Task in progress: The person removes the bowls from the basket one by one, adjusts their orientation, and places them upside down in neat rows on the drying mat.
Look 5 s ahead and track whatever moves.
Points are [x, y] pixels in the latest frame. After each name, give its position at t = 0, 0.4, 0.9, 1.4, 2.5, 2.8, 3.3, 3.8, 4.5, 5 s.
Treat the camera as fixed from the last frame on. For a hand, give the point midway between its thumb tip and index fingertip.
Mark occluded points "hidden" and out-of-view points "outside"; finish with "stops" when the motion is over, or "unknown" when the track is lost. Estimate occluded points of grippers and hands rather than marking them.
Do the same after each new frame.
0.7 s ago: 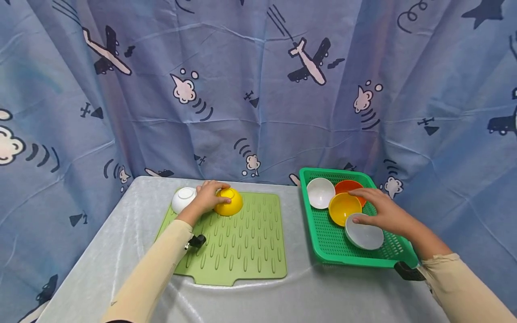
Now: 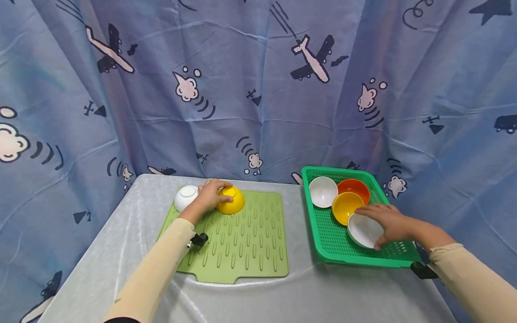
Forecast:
white bowl: [366, 231] [365, 230] [363, 229] [362, 221] [313, 203] [293, 205] [270, 208] [259, 211] [255, 216] [254, 219]
left hand: [242, 192] [242, 191] [241, 191] [241, 191] [242, 191] [241, 191] [241, 190] [240, 188] [246, 219] [251, 223]
right hand: [371, 229] [373, 230] [370, 230] [369, 221] [322, 203] [301, 205] [280, 208] [269, 211] [265, 217] [264, 220]

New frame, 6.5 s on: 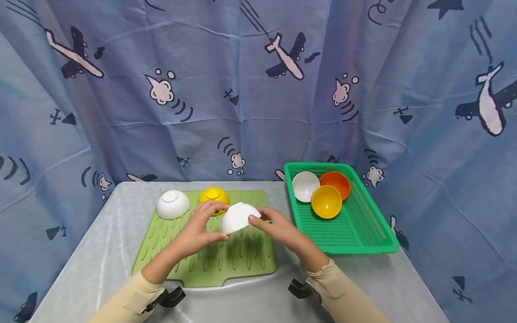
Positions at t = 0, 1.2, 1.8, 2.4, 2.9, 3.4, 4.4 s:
white bowl: [240, 218] [243, 209] [242, 200] [243, 197] [247, 197] stops
left hand: [239, 223] [239, 210] [240, 199] [243, 195] [247, 196] [248, 199] [255, 192]
right hand: [258, 214] [261, 208] [259, 199] [262, 197] [265, 198] stops

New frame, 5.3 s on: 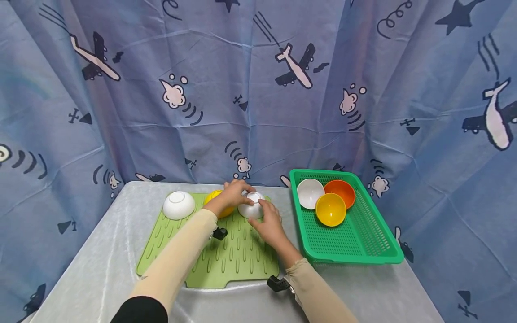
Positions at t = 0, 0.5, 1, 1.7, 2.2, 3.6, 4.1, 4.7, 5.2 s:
yellow bowl: [330, 209] [330, 209] [330, 209] [330, 209] [329, 208] [327, 202] [326, 194] [312, 193] [285, 207]
right hand: [263, 208] [269, 206] [306, 196] [335, 200] [334, 206] [337, 202] [336, 194] [321, 192] [293, 208]

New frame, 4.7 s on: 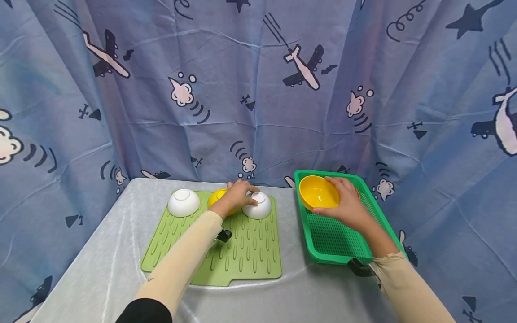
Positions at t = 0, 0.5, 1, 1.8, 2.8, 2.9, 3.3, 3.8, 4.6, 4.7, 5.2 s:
yellow bowl: [319, 194] [292, 207] [271, 219] [267, 223] [259, 225] [258, 225] [255, 221] [246, 216] [248, 218] [247, 216] [239, 218]
left hand: [268, 197] [268, 198] [268, 196] [261, 192] [252, 231] [252, 230] [249, 222] [243, 221] [245, 220] [243, 218] [236, 218]
right hand: [327, 193] [299, 208] [279, 219] [274, 224] [267, 227] [266, 226] [266, 222] [272, 210] [264, 216] [265, 215] [258, 218]

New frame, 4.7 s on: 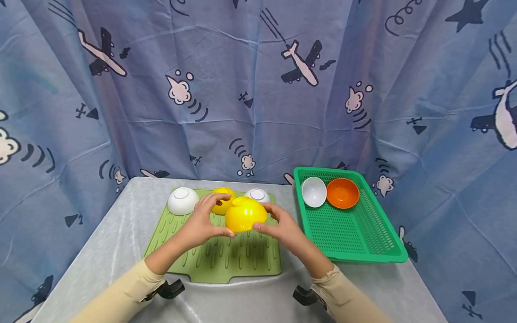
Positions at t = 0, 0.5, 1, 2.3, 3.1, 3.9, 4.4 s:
yellow bowl: [246, 214] [238, 216] [214, 218] [172, 236] stops
left hand: [242, 216] [234, 217] [211, 218] [172, 236] [172, 237] [178, 225] [185, 229]
right hand: [263, 213] [257, 216] [234, 219] [189, 236] [189, 239] stops

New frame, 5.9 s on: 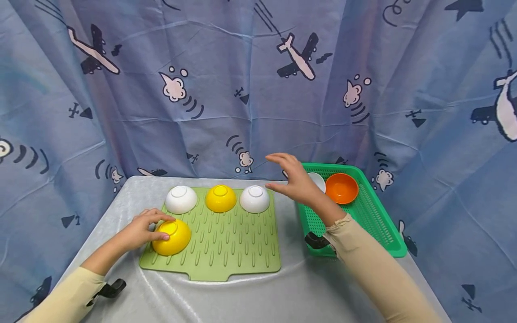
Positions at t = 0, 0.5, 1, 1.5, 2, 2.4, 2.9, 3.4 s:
white bowl: [317, 183] [317, 183] [317, 183] [313, 187] [312, 186] [311, 186] [313, 180] [316, 165]
right hand: [274, 172] [304, 169] [318, 176] [322, 183] [321, 187] [320, 187] [323, 179] [326, 165]

